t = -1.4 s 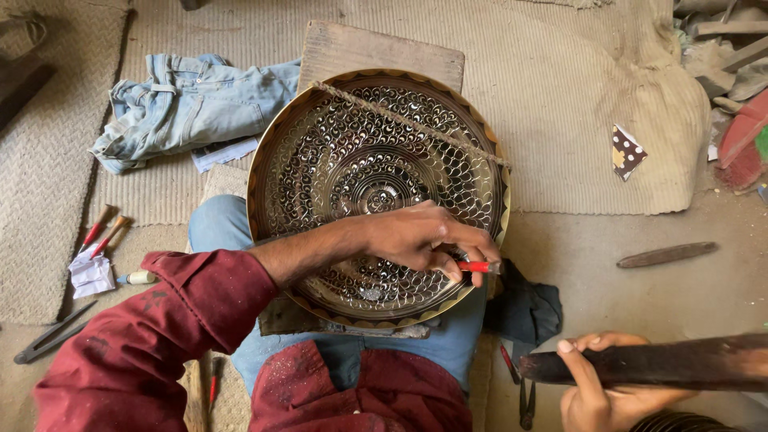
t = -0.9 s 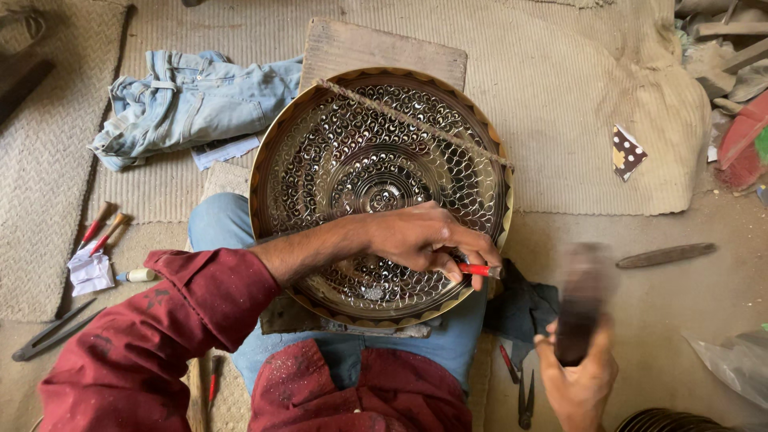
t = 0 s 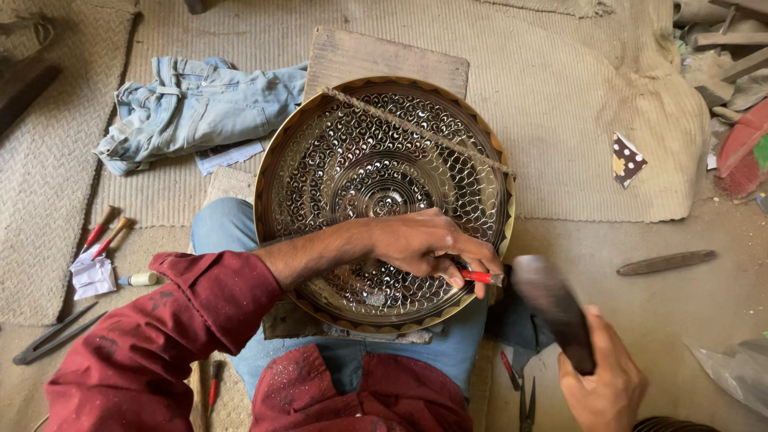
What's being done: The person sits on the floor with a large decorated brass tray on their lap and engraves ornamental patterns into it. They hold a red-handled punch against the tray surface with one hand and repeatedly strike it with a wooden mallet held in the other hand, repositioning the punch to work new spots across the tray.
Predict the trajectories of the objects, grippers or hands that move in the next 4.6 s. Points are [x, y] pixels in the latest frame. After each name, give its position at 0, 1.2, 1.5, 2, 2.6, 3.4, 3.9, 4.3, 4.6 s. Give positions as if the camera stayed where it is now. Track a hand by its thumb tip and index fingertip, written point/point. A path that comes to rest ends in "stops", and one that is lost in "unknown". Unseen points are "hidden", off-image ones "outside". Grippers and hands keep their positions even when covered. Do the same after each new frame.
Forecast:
red-handled metal punch: [479, 277] [460, 272] [452, 294] [451, 295] [458, 286] [460, 287] [457, 288] [455, 273] [452, 285]
dark wooden mallet stick: [559, 314] [536, 341] [587, 351] [506, 325] [573, 322] [558, 310] [521, 316] [536, 318] [564, 318]
left hand: [464, 291]/[504, 273] [448, 291]/[478, 264] [438, 310]/[476, 294] [435, 306]/[469, 298] [439, 294]/[473, 280] [435, 290]/[478, 281] [440, 297]/[466, 288] [445, 295]/[472, 263] [441, 302]/[470, 276]
right hand: [561, 347]/[590, 307] [474, 337]/[503, 324] [515, 356]/[570, 343] [509, 359]/[546, 336] [523, 352]/[572, 310] [524, 346]/[562, 302] [530, 346]/[559, 304] [484, 343]/[530, 311] [502, 335]/[549, 318]

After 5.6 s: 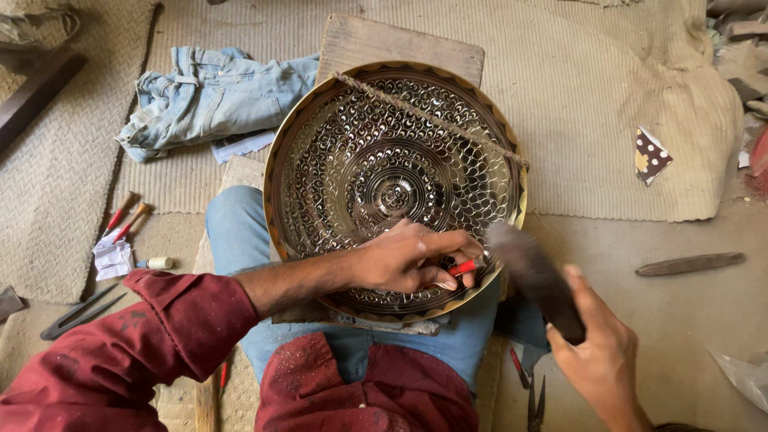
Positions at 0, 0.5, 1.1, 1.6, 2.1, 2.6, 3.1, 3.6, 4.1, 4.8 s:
red-handled metal punch: [464, 268] [466, 268] [467, 270] [457, 251] [456, 255] [456, 250] [458, 249] [458, 251] [459, 251] [483, 279]
dark wooden mallet stick: [542, 286] [596, 279] [592, 283] [559, 271] [525, 259] [525, 242] [559, 232] [555, 245] [530, 254] [590, 334]
left hand: [457, 288]/[480, 255] [457, 286]/[480, 253] [457, 286]/[485, 256] [451, 274]/[460, 237] [454, 277]/[465, 239] [454, 269]/[462, 231] [457, 268]/[465, 231] [455, 269]/[464, 232] [457, 269]/[470, 235] [471, 299]/[505, 274]
right hand: [549, 327]/[590, 269] [555, 324]/[583, 282] [551, 328]/[578, 285] [550, 314]/[584, 256] [545, 297]/[567, 240] [545, 289]/[563, 214] [546, 288]/[569, 208] [554, 296]/[553, 224] [552, 300]/[561, 236] [522, 355]/[553, 348]

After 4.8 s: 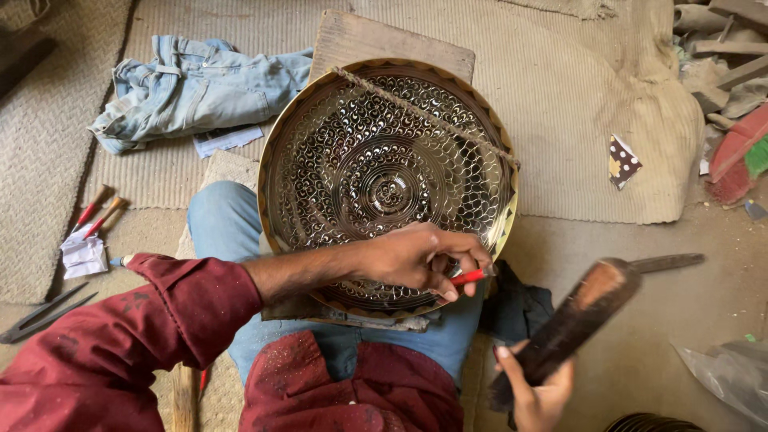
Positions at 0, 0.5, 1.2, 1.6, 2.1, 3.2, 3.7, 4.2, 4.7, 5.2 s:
red-handled metal punch: [470, 276] [464, 284] [469, 279] [468, 279] [469, 278] [460, 258] [460, 273] [462, 266] stops
dark wooden mallet stick: [568, 329] [667, 376] [547, 311] [545, 302] [594, 295] [525, 318] [651, 338] [542, 290] [548, 281] [586, 263]
left hand: [459, 295]/[491, 272] [449, 297]/[488, 281] [455, 299]/[487, 268] [455, 296]/[485, 265] [442, 289]/[484, 267] [455, 280]/[475, 247] [450, 288]/[481, 262] [454, 289]/[474, 250] stops
right hand: [504, 351]/[533, 343] [577, 363]/[592, 371] [561, 352]/[577, 302] [566, 335]/[577, 286] [558, 338]/[599, 272] [469, 314]/[510, 293] [571, 334]/[661, 323] [541, 323]/[572, 276] [549, 323]/[582, 254] [553, 319]/[582, 258]

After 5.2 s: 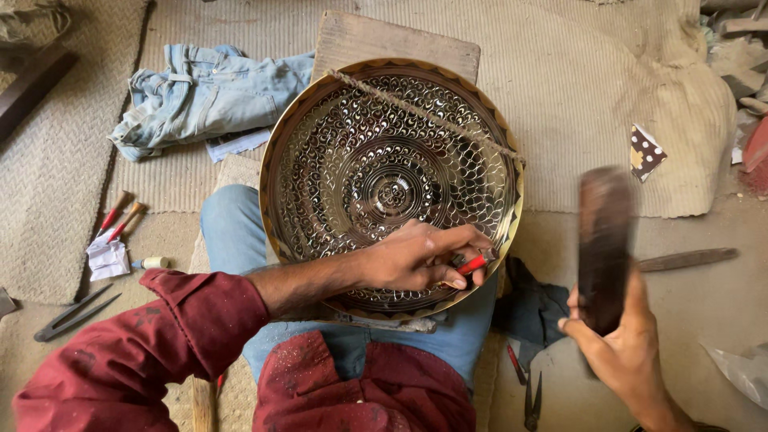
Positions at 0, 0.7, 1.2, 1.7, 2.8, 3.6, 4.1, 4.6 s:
red-handled metal punch: [474, 264] [469, 264] [467, 256] [466, 251] [468, 250] [459, 243] stops
dark wooden mallet stick: [604, 260] [544, 279] [539, 263] [543, 259] [595, 242] [538, 252] [541, 238] [583, 214]
left hand: [465, 287]/[486, 247] [458, 285]/[477, 253] [459, 276]/[480, 241] [456, 268]/[478, 230] [462, 271]/[476, 229] [455, 262]/[460, 232] [460, 255]/[466, 216] [456, 254]/[463, 217]
right hand: [569, 319]/[600, 256] [557, 320]/[583, 262] [552, 304]/[582, 246] [563, 302]/[591, 234] [569, 300]/[598, 228] [563, 284]/[583, 221] [561, 283]/[573, 204] [565, 281]/[578, 207]

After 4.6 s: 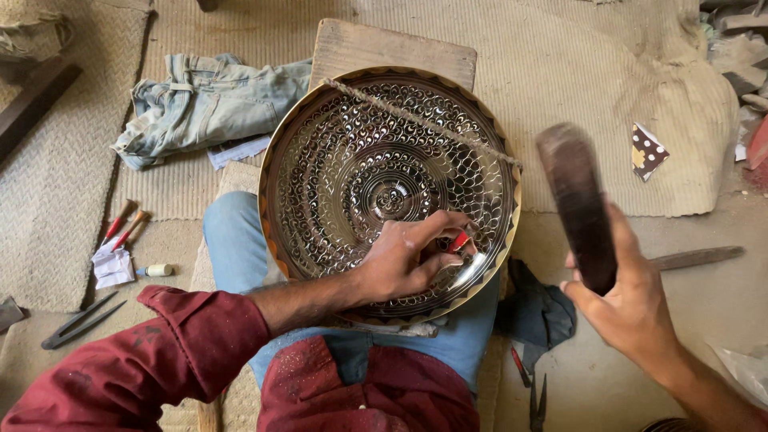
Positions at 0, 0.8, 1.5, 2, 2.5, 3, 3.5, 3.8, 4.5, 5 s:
red-handled metal punch: [460, 241] [449, 231] [450, 232] [453, 230] [454, 230] [452, 234] [269, 186] [217, 248] [231, 205] [246, 207]
dark wooden mallet stick: [583, 216] [548, 232] [538, 236] [568, 206] [541, 229] [533, 232] [598, 245] hidden hidden hidden
left hand: [456, 258]/[463, 221] [448, 249]/[453, 211] [453, 246]/[454, 216] [450, 246]/[455, 207] [450, 244]/[457, 210] [448, 252]/[457, 214] [296, 193]/[255, 171] [239, 243]/[201, 237] [234, 221]/[224, 199] [268, 219]/[250, 192]
right hand: [567, 283]/[579, 209] [564, 280]/[570, 208] [562, 268]/[571, 192] [562, 270]/[582, 185] [567, 273]/[557, 200] [566, 274]/[573, 203] [548, 267]/[599, 230] [473, 296]/[516, 267] [473, 276]/[501, 236] [469, 272]/[492, 230]

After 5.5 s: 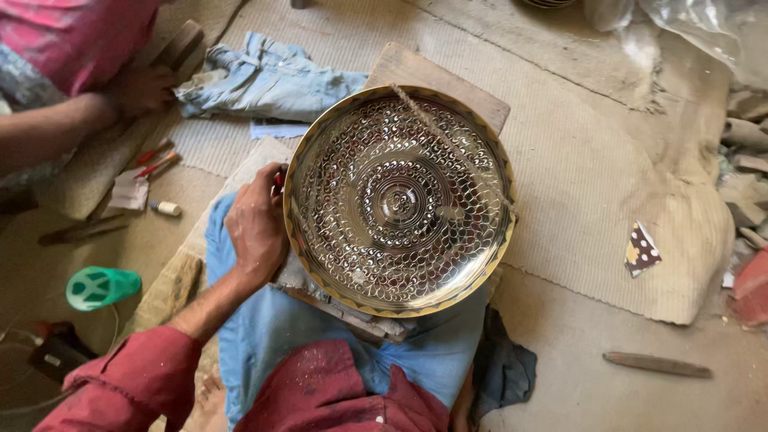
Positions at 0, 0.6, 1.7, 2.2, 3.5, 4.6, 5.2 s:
red-handled metal punch: [278, 180] [277, 145] [302, 102] [370, 253] [382, 270] stops
dark wooden mallet stick: hidden [456, 404] [455, 408] [467, 412] [495, 258] [509, 271] [509, 277]
twisted jute rope: [454, 150] [454, 150] [429, 165] [415, 168] stops
left hand: [286, 193]/[280, 168] [285, 157]/[278, 129] [307, 114]/[305, 80] [382, 270]/[375, 235] [386, 287]/[386, 255] stops
right hand: [445, 343]/[481, 313] [466, 402]/[469, 350] [505, 283]/[528, 251] [466, 403]/[472, 368] [500, 311]/[470, 244] [521, 323]/[486, 240] [519, 322]/[487, 247]

